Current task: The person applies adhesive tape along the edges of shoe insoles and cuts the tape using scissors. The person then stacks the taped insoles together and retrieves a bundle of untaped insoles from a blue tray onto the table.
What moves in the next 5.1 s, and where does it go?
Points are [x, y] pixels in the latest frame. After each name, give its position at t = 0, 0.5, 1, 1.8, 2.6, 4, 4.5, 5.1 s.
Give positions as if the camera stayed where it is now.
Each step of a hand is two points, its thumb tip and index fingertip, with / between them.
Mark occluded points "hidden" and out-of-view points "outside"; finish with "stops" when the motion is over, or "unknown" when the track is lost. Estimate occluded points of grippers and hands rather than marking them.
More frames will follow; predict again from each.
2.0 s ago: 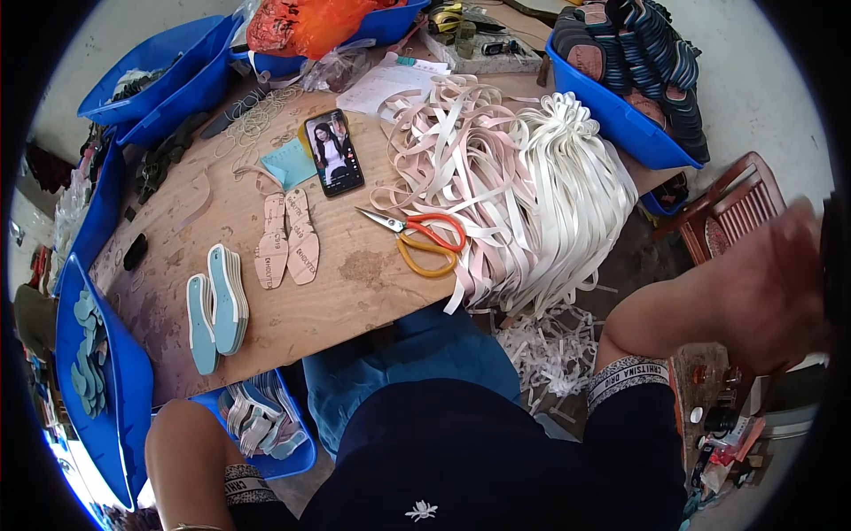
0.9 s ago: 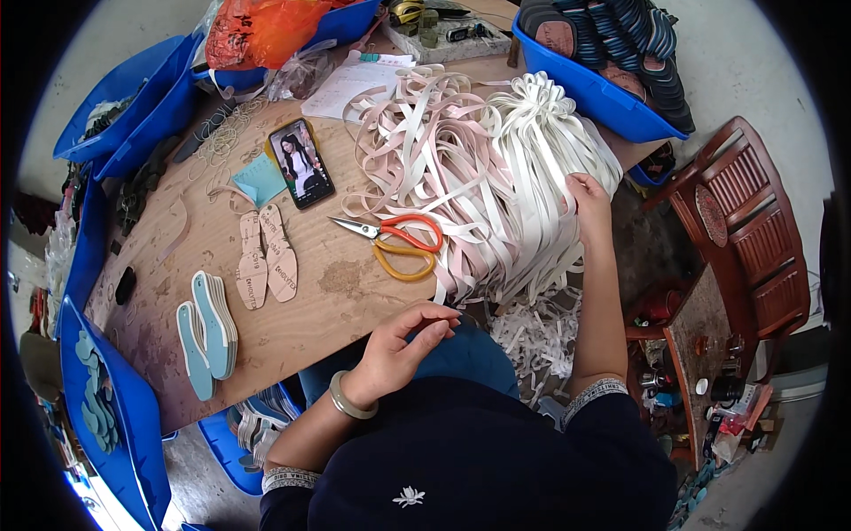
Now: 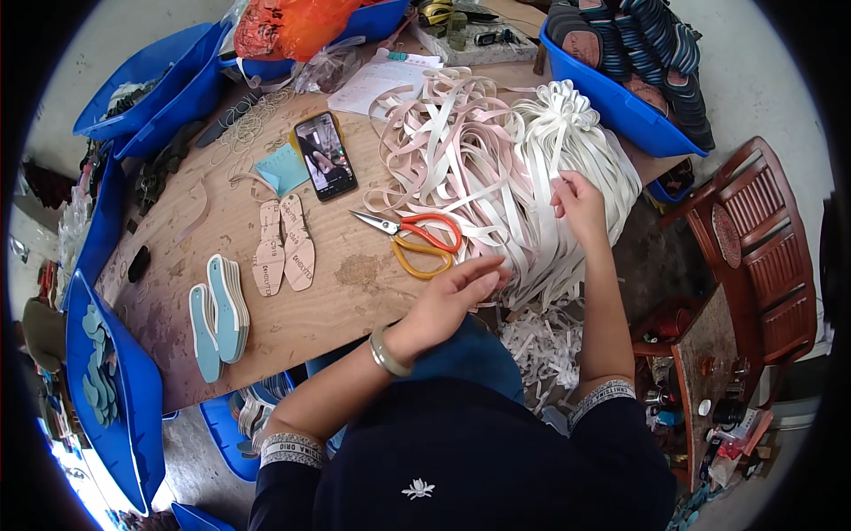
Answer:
long white adhesive tape strip: [553, 199] [525, 189] [528, 196] [409, 218] [302, 258] [371, 304] [311, 411] [325, 386]
left hand: [492, 276]/[502, 259] [520, 186]/[526, 190] [520, 210]/[519, 228] [388, 237]/[410, 241] [240, 279]/[292, 310] [296, 368]/[305, 360] [165, 389]/[168, 359] [328, 376]/[317, 337]
right hand: [558, 186]/[555, 178] [542, 185]/[539, 174] [555, 106]/[559, 88] [575, 116]/[574, 97] [547, 113]/[545, 109] unknown

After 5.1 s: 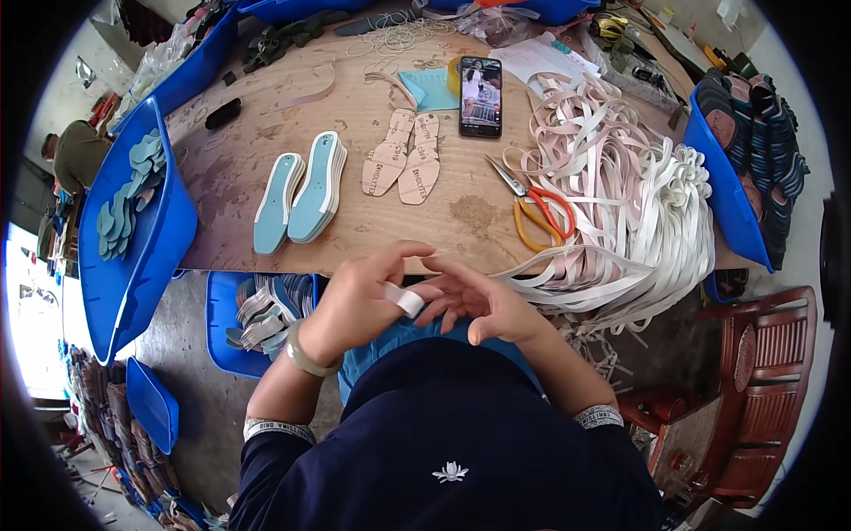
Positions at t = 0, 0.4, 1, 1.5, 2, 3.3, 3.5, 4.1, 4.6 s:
long white adhesive tape strip: [410, 303] [439, 282] [453, 239] [459, 238] [458, 246] [478, 266] [478, 264] [352, 312] [421, 327]
left hand: [417, 294]/[426, 251] [441, 267]/[457, 223] [446, 251]/[445, 239] [461, 251]/[461, 231] [444, 251]/[446, 235] [475, 266]/[475, 278] [471, 263]/[478, 274] [200, 327]/[203, 319] [303, 306]/[305, 307]
right hand: [456, 332]/[424, 280] [457, 303]/[433, 254] [485, 229]/[477, 220] [482, 236]/[475, 216] [483, 252]/[478, 220] [485, 264]/[485, 231] [486, 264]/[486, 230] [725, 316]/[728, 300] [609, 320]/[603, 320]

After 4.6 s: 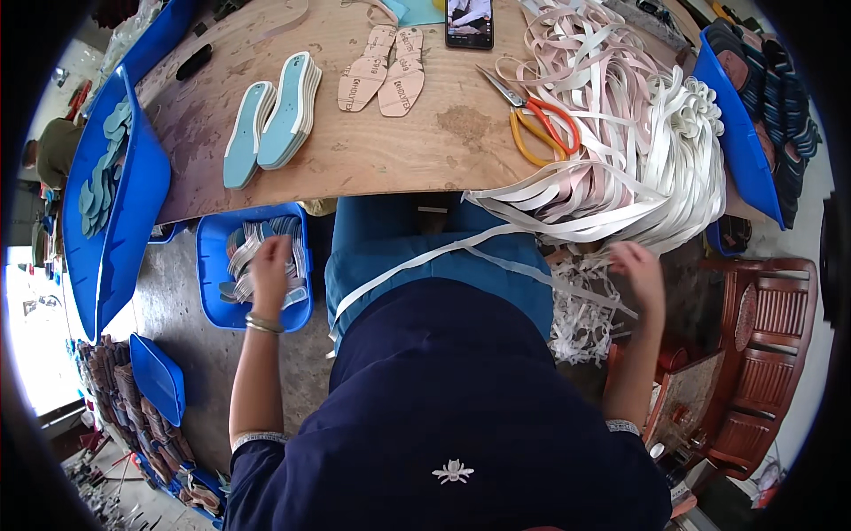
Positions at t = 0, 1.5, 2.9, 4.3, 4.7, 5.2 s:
long white adhesive tape strip: [412, 262] [271, 247] [298, 262] [407, 149] [410, 106] [447, 133]
scissors with orange and yellow handles: [533, 117] [533, 117] [533, 117] [513, 112] [543, 61] [505, 208]
left hand: [283, 249]/[286, 250] [245, 264]/[277, 268] [139, 254]/[164, 268] [398, 156]/[415, 157] [402, 125]/[421, 127] [425, 148]/[442, 159]
right hand: [618, 254]/[611, 255] [630, 240]/[636, 244] [535, 284]/[531, 231] [534, 147]/[525, 110] [536, 117]/[532, 53] [493, 282]/[495, 207]

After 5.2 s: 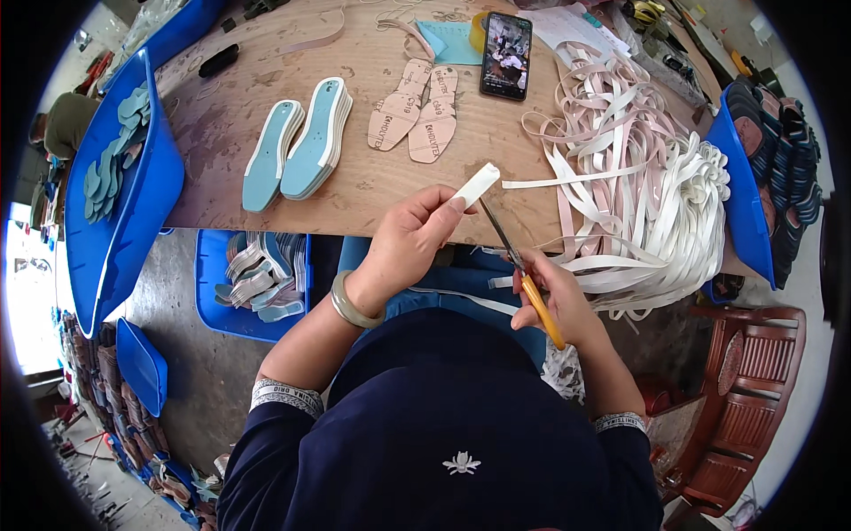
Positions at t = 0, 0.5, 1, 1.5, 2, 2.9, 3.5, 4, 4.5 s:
long white adhesive tape strip: [476, 187] [569, 260] [502, 253] [459, 442] [448, 453] [388, 221] [408, 232] [401, 244] [406, 266]
scissors with orange and yellow handles: [527, 276] [580, 325] [573, 223] [560, 189] stops
blue and tan insole marked 2P: [436, 117] [436, 117] [436, 117] [436, 117] [394, 145] [457, 128] [371, 99] [329, 174] [329, 180]
blue and tan insole: [399, 108] [399, 108] [399, 108] [399, 108] [378, 128] [461, 100] [423, 118] [351, 148] [371, 146]
short pink tape scrap: [407, 29] [407, 29] [407, 29] [407, 29] [418, 54] hidden hidden [435, 120] outside
left hand: [457, 204]/[470, 215] [551, 266]/[554, 277] [496, 263]/[503, 276] [409, 365]/[413, 457] [395, 350]/[400, 431] [354, 162]/[372, 148] [407, 156]/[419, 146] [352, 167]/[354, 152] [356, 176]/[359, 160]
right hand: [502, 333]/[510, 261] [541, 363]/[565, 305] [565, 238]/[578, 199] [473, 116]/[458, 105] [418, 135]/[397, 130] [472, 140]/[473, 130] [438, 157]/[433, 156] [430, 167]/[422, 151] [379, 17]/[371, 6]

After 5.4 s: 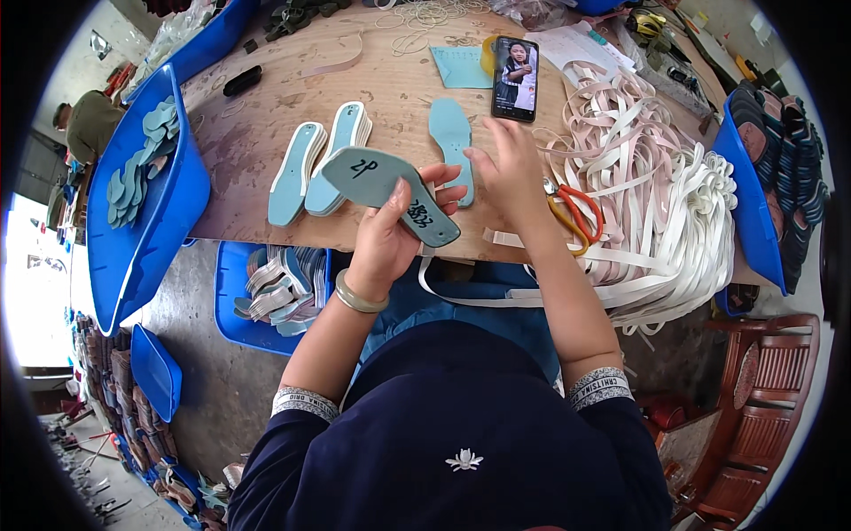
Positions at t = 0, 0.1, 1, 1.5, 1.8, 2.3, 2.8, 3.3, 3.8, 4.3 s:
long white adhesive tape strip: [432, 289] [426, 287] [428, 263] [508, 306] [517, 245] [505, 221] [510, 244] [498, 310] [452, 206] [452, 215]
blue and tan insole marked 2P: [390, 192] [382, 204] [455, 322] [467, 286] [447, 197] [456, 208] [463, 230] [453, 238] [422, 221] [414, 222]
left hand: [401, 174]/[440, 166] [398, 185]/[439, 172] [475, 314]/[497, 310] [496, 295]/[525, 251] [454, 197]/[470, 165] [449, 199]/[465, 187] [456, 229]/[467, 214] [469, 229]/[483, 201] [396, 186]/[440, 156] [405, 197]/[438, 163]
right hand: [472, 152]/[477, 147] [471, 174]/[455, 170] [496, 287]/[475, 274] [508, 272]/[505, 252] [521, 223]/[515, 210] [505, 199]/[497, 193] [509, 223]/[504, 222] [474, 231]/[472, 224] [475, 222]/[466, 217] [469, 235]/[461, 235]

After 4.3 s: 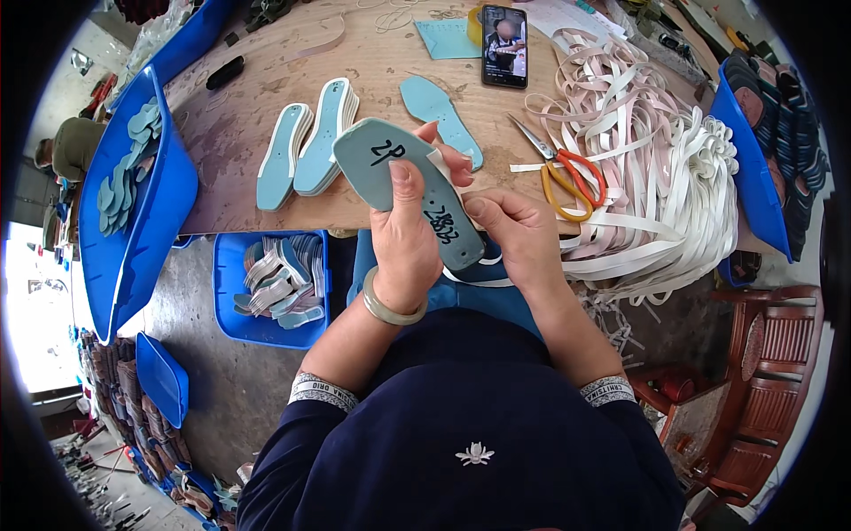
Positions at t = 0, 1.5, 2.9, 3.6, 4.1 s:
long white adhesive tape strip: [449, 179] [454, 257] [481, 251] [500, 195] [457, 168]
blue and tan insole marked 2P: [410, 189] [372, 197] [458, 201] [471, 242] [456, 217]
left hand: [397, 159]/[431, 125] [371, 167]/[411, 170] [453, 218]/[455, 180] [491, 196]/[499, 204] [452, 167]/[458, 161]
right hand: [469, 201]/[461, 202] [445, 227]/[442, 214] [479, 201]/[480, 198] [509, 178]/[513, 154] [475, 198]/[471, 186]

